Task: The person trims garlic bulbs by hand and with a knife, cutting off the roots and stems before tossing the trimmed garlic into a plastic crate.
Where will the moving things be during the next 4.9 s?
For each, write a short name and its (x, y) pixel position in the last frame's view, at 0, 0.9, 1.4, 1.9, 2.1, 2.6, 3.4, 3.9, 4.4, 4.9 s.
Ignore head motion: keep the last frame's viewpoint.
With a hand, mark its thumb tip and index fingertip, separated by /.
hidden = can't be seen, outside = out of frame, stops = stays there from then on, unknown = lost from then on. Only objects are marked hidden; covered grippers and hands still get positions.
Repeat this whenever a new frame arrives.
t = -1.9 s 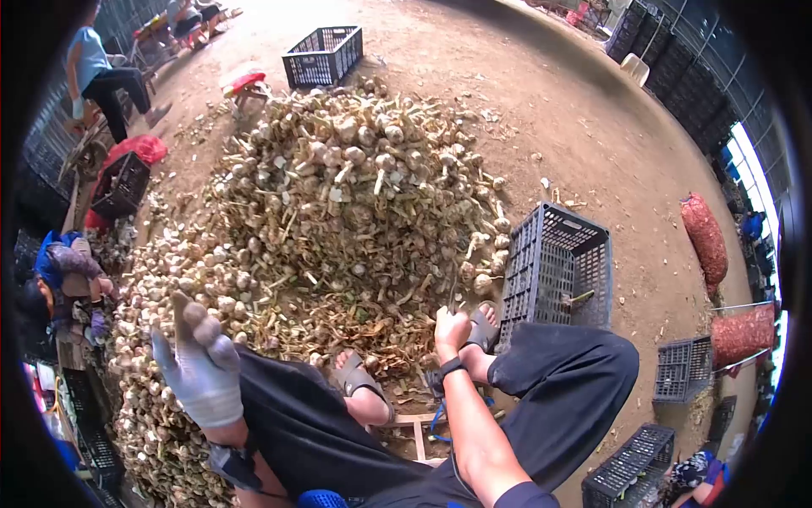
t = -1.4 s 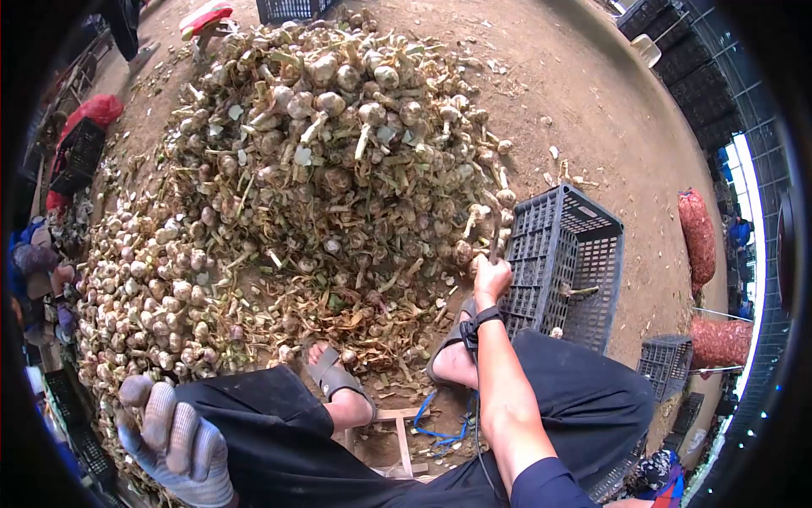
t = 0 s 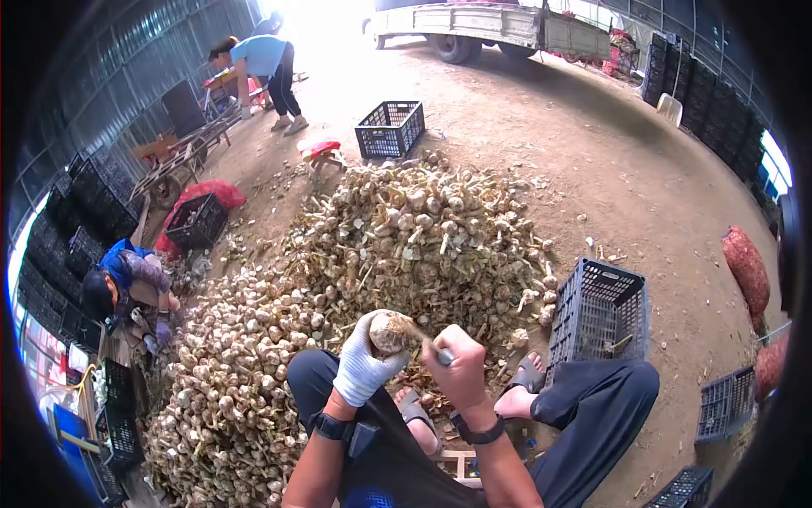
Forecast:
cleaver knife: (421, 338) (427, 328) (446, 309) (542, 78) (456, 264) (450, 281) (405, 342) (447, 374) (421, 303) (388, 318)
garlic bulb: (388, 331) (391, 353) (402, 340) (356, 328) (345, 328) (376, 343) (390, 347) (386, 342) (274, 329) (337, 323)
left hand: (409, 352)/(389, 315) (416, 372)/(399, 334) (424, 360)/(404, 322) (369, 343)/(365, 308) (347, 336)/(365, 320) (392, 347)/(387, 323) (407, 350)/(403, 341) (389, 339)/(393, 332) (278, 328)/(282, 316) (352, 333)/(350, 318)
right hand: (426, 346)/(438, 349) (441, 345)/(445, 349) (444, 340)/(452, 345) (510, 132)/(514, 146) (431, 297)/(438, 309) (416, 333)/(427, 339) (419, 364)/(431, 362) (443, 389)/(449, 390) (417, 322)/(428, 331) (389, 352)/(403, 364)

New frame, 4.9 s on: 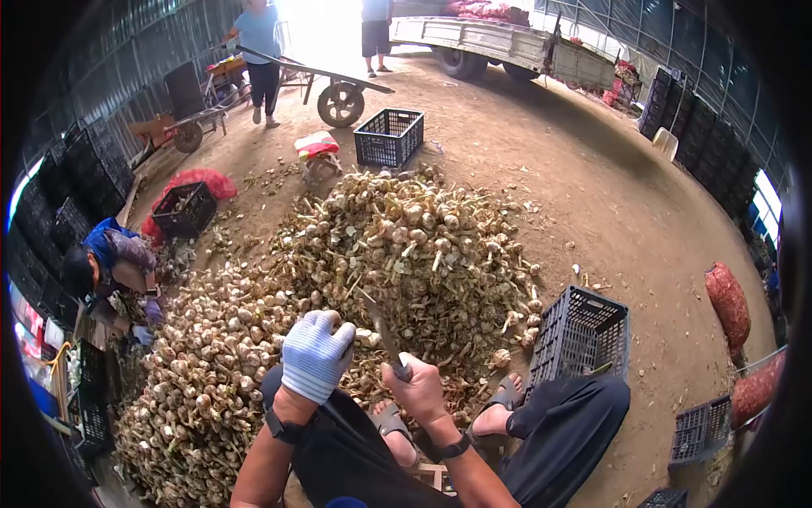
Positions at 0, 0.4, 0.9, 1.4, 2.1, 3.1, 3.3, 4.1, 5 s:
cleaver knife: (384, 333) (398, 372) (457, 273) (445, 242) (442, 337) (375, 376) (382, 376) (464, 327) (416, 367)
garlic bulb: hidden hidden hidden hidden (387, 325) (379, 351) (385, 351) (394, 345) (373, 359)
left hand: (349, 346)/(349, 332) (353, 330)/(353, 318) (279, 337)/(263, 310) (369, 352)/(365, 326) (373, 323)/(398, 321) (398, 375)/(386, 344) (404, 379)/(391, 344) (416, 355)/(409, 321) (385, 352)/(386, 347)
right hand: (383, 367)/(395, 380) (398, 399)/(398, 406) (447, 299)/(448, 312) (434, 264)/(438, 268) (411, 375)/(418, 382) (406, 373)/(412, 373) (407, 369)/(418, 374) (431, 355)/(431, 362) (413, 390)/(418, 397)

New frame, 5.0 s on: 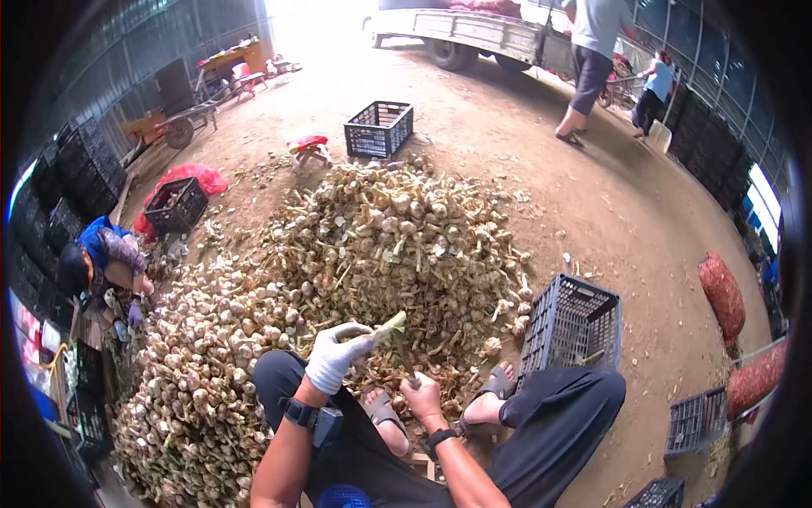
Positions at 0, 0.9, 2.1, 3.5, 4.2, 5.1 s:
cleaver knife: (405, 356) (398, 381) (402, 367) (381, 303) (431, 325) (347, 364)
garlic bulb: (359, 345) (342, 366) (330, 339) hidden hidden hidden
garlic bulb: hidden hidden hidden (376, 314) (383, 332) (358, 339)
left hand: (371, 338)/(372, 334) (350, 345)/(355, 351) (349, 333)/(342, 325) (326, 343)/(325, 322) (371, 328)/(387, 317) (370, 354)/(368, 334)
right hand: (402, 378)/(408, 385) (400, 392)/(406, 393) (396, 385)/(400, 389) (384, 322)/(389, 327) (390, 359)/(396, 368) (385, 367)/(389, 363)

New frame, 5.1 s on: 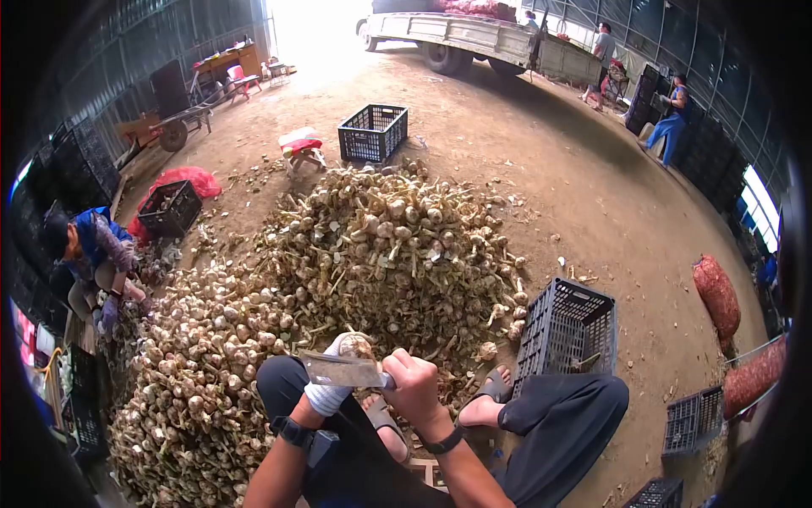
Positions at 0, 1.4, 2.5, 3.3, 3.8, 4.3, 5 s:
cleaver knife: (345, 372) (454, 311) (388, 338) (395, 355) (419, 374) (421, 260) (420, 274)
garlic bulb: (355, 347) (378, 355) (374, 348) (359, 363) (187, 316) hidden hidden
left hand: (367, 361)/(365, 341) (393, 372)/(381, 334) (377, 355)/(378, 340) (363, 345)/(369, 345) (168, 337)/(186, 302) (295, 336)/(316, 327) (323, 339)/(336, 336)
right hand: (383, 374)/(387, 370) (414, 353)/(415, 361) (393, 364)/(405, 373) (394, 372)/(406, 379) (415, 387)/(419, 390) (417, 272)/(423, 277) (398, 303)/(395, 308)

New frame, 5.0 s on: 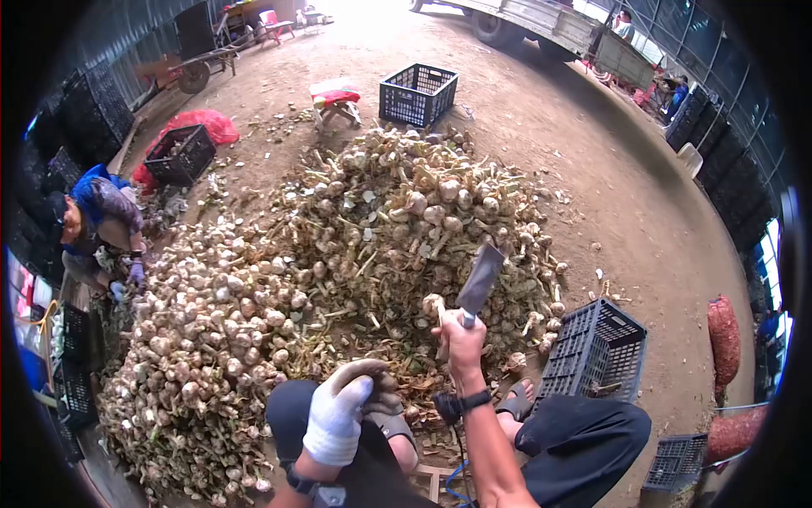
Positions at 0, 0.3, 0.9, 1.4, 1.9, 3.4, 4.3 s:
cleaver knife: (478, 283) (475, 359) (426, 397) (394, 412) (473, 356) (430, 371) (453, 329)
garlic bulb: (434, 306) (396, 350) (404, 383) (396, 384) (427, 393) (416, 395) hidden
left hand: (366, 379)/(379, 367) (382, 362)/(405, 363) (415, 403)/(406, 376) (416, 410)/(406, 379) (446, 407)/(438, 372) (425, 396)/(429, 384) (170, 356)/(199, 326)
right hand: (446, 314)/(443, 320) (426, 396)/(432, 411) (453, 411)/(467, 411) (427, 411)/(437, 413) (451, 381)/(449, 393) (434, 399)/(441, 401) (449, 341)/(452, 350)

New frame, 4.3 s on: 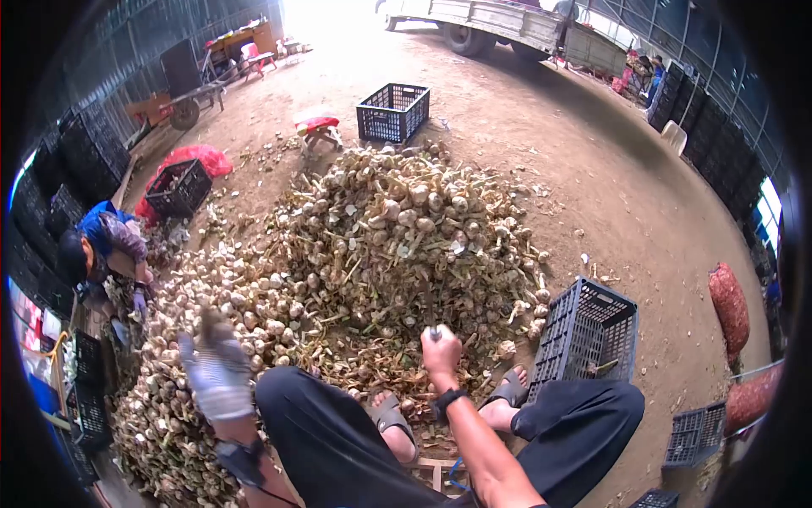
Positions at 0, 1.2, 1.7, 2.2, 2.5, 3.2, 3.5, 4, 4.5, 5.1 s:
cleaver knife: (431, 317) (406, 288) (386, 399) (372, 378) (361, 388) (448, 332) (450, 330) (413, 349) (423, 391) (443, 271)
garlic bulb: hidden (378, 284) (375, 335) (367, 353) (369, 359) (396, 357) (374, 350) (361, 369) (357, 369) hidden
left hand: (179, 332)/(203, 306) (336, 338)/(336, 323) (380, 361)/(386, 332) (391, 387)/(377, 345) (387, 383)/(377, 350) (419, 375)/(407, 346) (398, 363)/(396, 332) (380, 363)/(378, 360) (374, 363)/(375, 361) (315, 349)/(333, 371)
right hand: (428, 328)/(433, 337) (386, 321)/(391, 329) (387, 405)/(397, 403) (406, 375)/(419, 381) (392, 381)/(401, 382) (428, 357)/(428, 367) (419, 361)/(411, 366) (410, 366)/(419, 371) (420, 402)/(427, 403) (441, 279)/(450, 287)

